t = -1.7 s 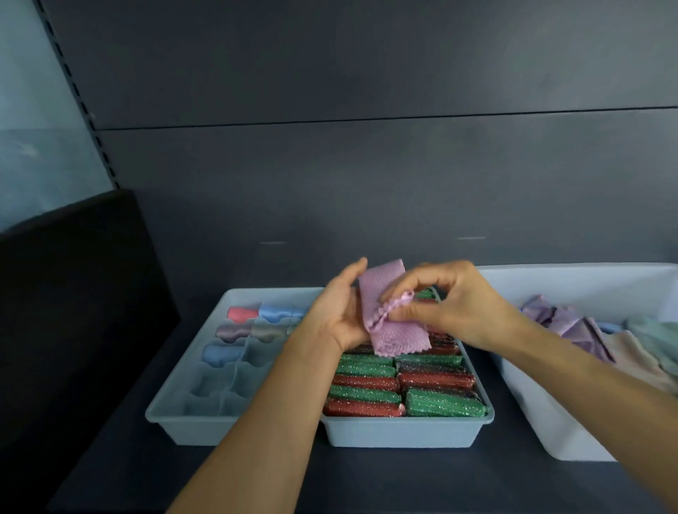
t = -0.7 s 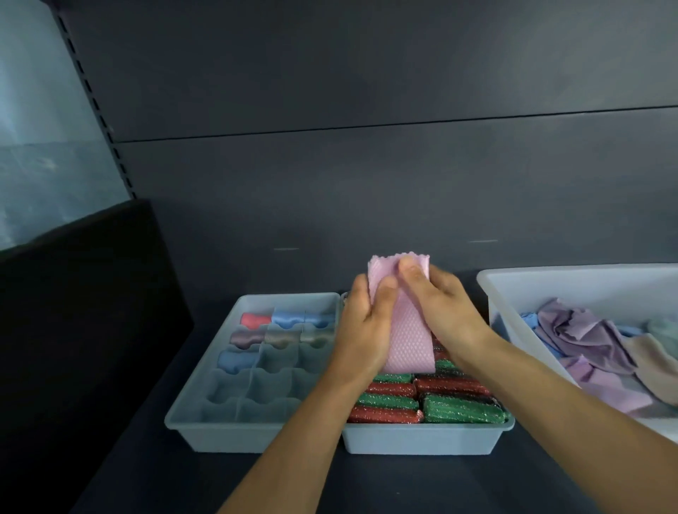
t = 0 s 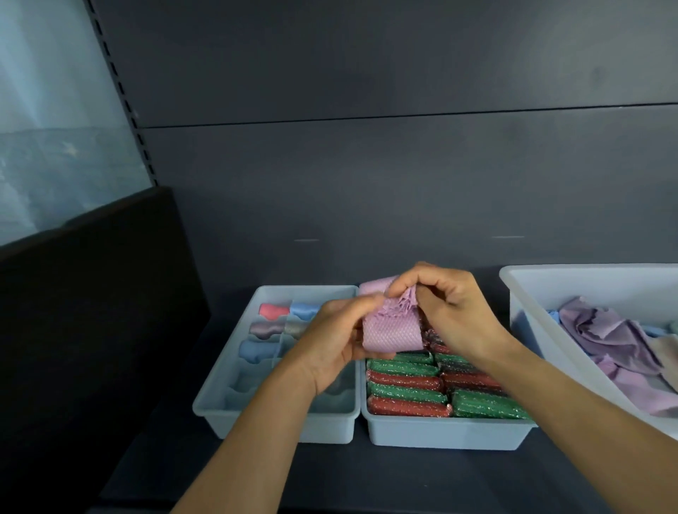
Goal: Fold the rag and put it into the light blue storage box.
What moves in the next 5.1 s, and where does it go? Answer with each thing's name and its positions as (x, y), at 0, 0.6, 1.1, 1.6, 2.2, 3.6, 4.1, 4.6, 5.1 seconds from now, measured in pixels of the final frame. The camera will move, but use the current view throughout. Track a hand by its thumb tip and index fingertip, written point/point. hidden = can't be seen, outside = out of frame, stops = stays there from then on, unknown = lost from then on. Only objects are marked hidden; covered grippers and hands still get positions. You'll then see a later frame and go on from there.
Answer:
pink cloth: (391, 317) (311, 298) (277, 318) (286, 349) hidden (294, 351) stops
pink cloth: (641, 390) hidden hidden hidden hidden (657, 294) (502, 306) (479, 263) (490, 237)
left hand: (384, 291)/(397, 302) (304, 299)/(315, 283) (271, 330)/(279, 308) (267, 345)/(278, 340) (329, 333)/(331, 325) (569, 268)/(566, 261) (469, 232)/(473, 213) (427, 175)/(423, 189) (429, 127)/(411, 144)
right hand: (414, 290)/(389, 297) (324, 299)/(314, 281) (288, 330)/(286, 313) (297, 347)/(298, 339) (337, 331)/(327, 313) (603, 250)/(613, 250) (512, 245)/(495, 205) (482, 191)/(498, 189) (475, 130)/(498, 136)

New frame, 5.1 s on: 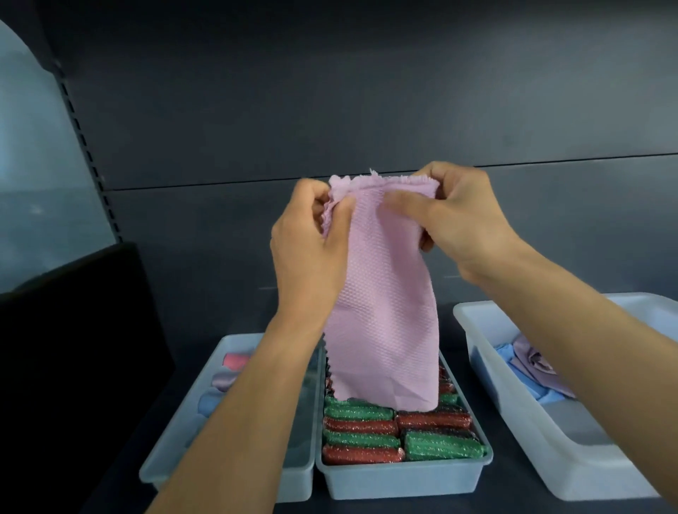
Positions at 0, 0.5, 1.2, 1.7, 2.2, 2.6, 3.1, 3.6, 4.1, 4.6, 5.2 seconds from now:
pink cloth: (383, 291) (387, 321) (382, 281) (374, 290) (391, 304) (388, 309) (372, 332) (378, 324) (373, 331) (371, 341) (314, 333)
left hand: (349, 195)/(336, 208) (369, 215)/(378, 215) (411, 366)/(402, 370) (389, 296)/(393, 300) (383, 314)/(407, 320) (370, 315)/(401, 325) (353, 312)/(366, 311) (332, 289)/(377, 309) (359, 302)/(368, 307) (356, 315)/(378, 332) (302, 339)/(302, 330)
right hand: (389, 195)/(407, 200) (361, 184)/(375, 211) (372, 175)/(376, 174) (369, 192)/(376, 192) (392, 210)/(397, 206) (384, 241)/(387, 236) (390, 369)/(370, 339) (380, 316)/(382, 312) (368, 321)/(358, 316) (393, 322)/(368, 332) (326, 333)/(314, 319)

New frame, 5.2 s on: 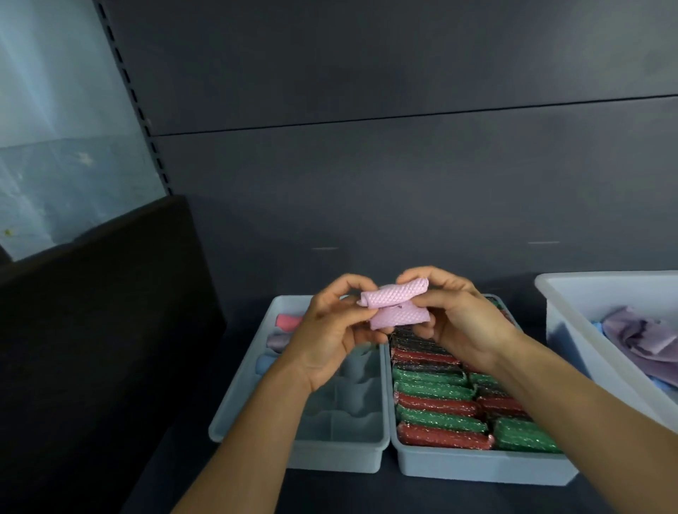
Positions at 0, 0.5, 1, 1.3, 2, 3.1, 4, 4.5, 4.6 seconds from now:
pink cloth: (396, 303) (350, 334) (349, 363) (347, 368) (358, 370) stops
blue cloth: (600, 329) hidden hidden hidden hidden outside (484, 266) (465, 301) (471, 304)
left hand: (378, 309)/(382, 299) (337, 346)/(342, 326) (331, 370)/(336, 347) (324, 375)/(332, 357) (531, 338)/(529, 319) (653, 293)/(622, 263) (492, 207)/(489, 220) (451, 189)/(473, 215) (455, 192)/(482, 218)
right hand: (407, 304)/(396, 287) (357, 344)/(351, 319) (351, 356)/(351, 342) (346, 360)/(353, 350) (567, 305)/(558, 308) outside/(675, 256) (465, 278)/(461, 241) (526, 230)/(522, 223) (488, 255)/(495, 241)

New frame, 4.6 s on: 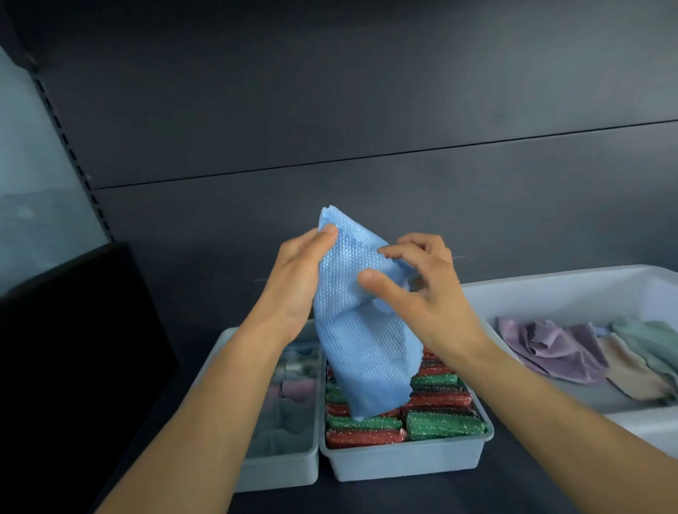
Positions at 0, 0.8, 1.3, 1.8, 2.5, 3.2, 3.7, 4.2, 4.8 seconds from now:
blue cloth: (362, 315) (375, 323) (370, 303) (385, 291) (407, 301) (374, 274) (375, 308) (357, 270) (379, 303)
left hand: (336, 227)/(361, 245) (357, 223)/(372, 262) (336, 195)/(370, 214) (349, 238)/(330, 255) (372, 234)/(351, 240) (341, 176)/(375, 205) (362, 245)/(376, 239) (375, 263)/(382, 259) (372, 308)/(401, 314)
right hand: (359, 274)/(370, 263) (374, 254)/(385, 242) (381, 229)/(375, 210) (379, 216)/(400, 218) (377, 206)/(401, 207) (344, 214)/(369, 212) (356, 196)/(357, 228) (351, 193)/(345, 189) (368, 239)/(367, 233)

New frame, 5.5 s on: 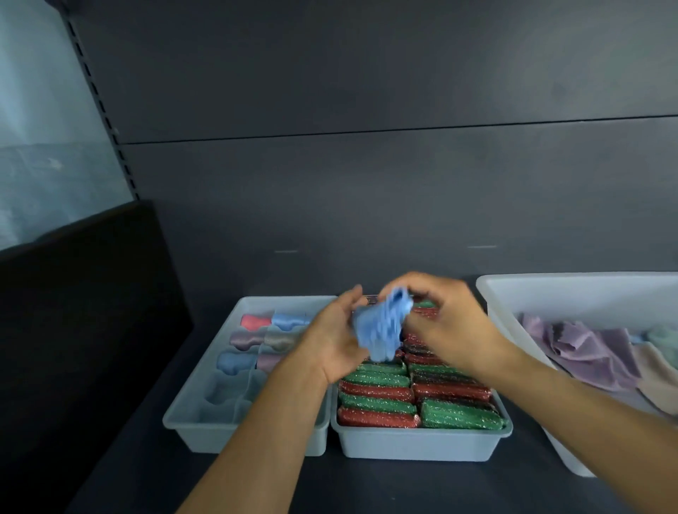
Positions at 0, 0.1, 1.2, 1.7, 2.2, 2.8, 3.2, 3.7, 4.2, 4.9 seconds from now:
blue cloth: (381, 323) (381, 307) (264, 310) (215, 349) (218, 380) (214, 392) (226, 389) stops
purple cloth: (585, 351) (585, 351) (585, 351) (585, 351) (585, 351) (585, 351) (585, 351) (585, 351) (628, 354) (598, 363)
left hand: (363, 287)/(389, 302) (331, 269)/(383, 289) (256, 303)/(259, 302) (208, 350)/(215, 344) (205, 380)/(221, 346) (197, 382)/(207, 346) (199, 379)/(210, 348) (446, 355)/(440, 323) (561, 361)/(563, 348) (582, 380)/(572, 360)
right hand: (399, 310)/(381, 296) (385, 293)/(382, 285) (270, 306)/(266, 301) (226, 348)/(225, 343) (216, 385)/(227, 376) (209, 390)/(236, 388) (228, 389)/(226, 383) (458, 339)/(445, 332) (633, 410)/(594, 372) (607, 421)/(583, 390)

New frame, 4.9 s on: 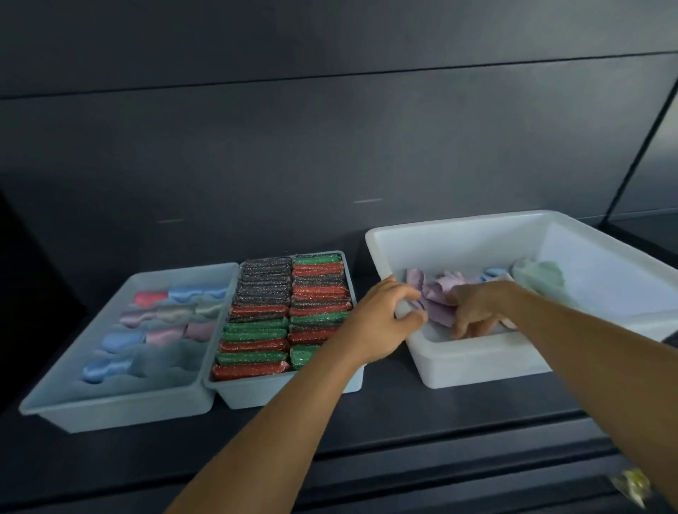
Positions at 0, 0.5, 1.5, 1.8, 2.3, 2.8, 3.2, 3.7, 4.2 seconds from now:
purple cloth: (434, 295) (434, 297) (179, 290) (147, 266) (127, 220) (140, 202) (185, 202) (210, 171) (235, 212)
left hand: (422, 311)/(421, 296) (412, 309)/(411, 289) (209, 195)/(216, 197) (144, 193)/(143, 202) (119, 106)/(116, 126) (90, 50)/(145, 93) (223, 213)/(255, 213) (261, 210)/(276, 208) (261, 209)/(288, 233)
right hand: (460, 343)/(450, 321) (443, 265)/(441, 271) (193, 229)/(202, 201) (188, 163)/(207, 197) (176, 106)/(203, 122) (158, 107)/(173, 106) (188, 92)/(193, 87) (183, 68)/(212, 69) (225, 111)/(238, 105)

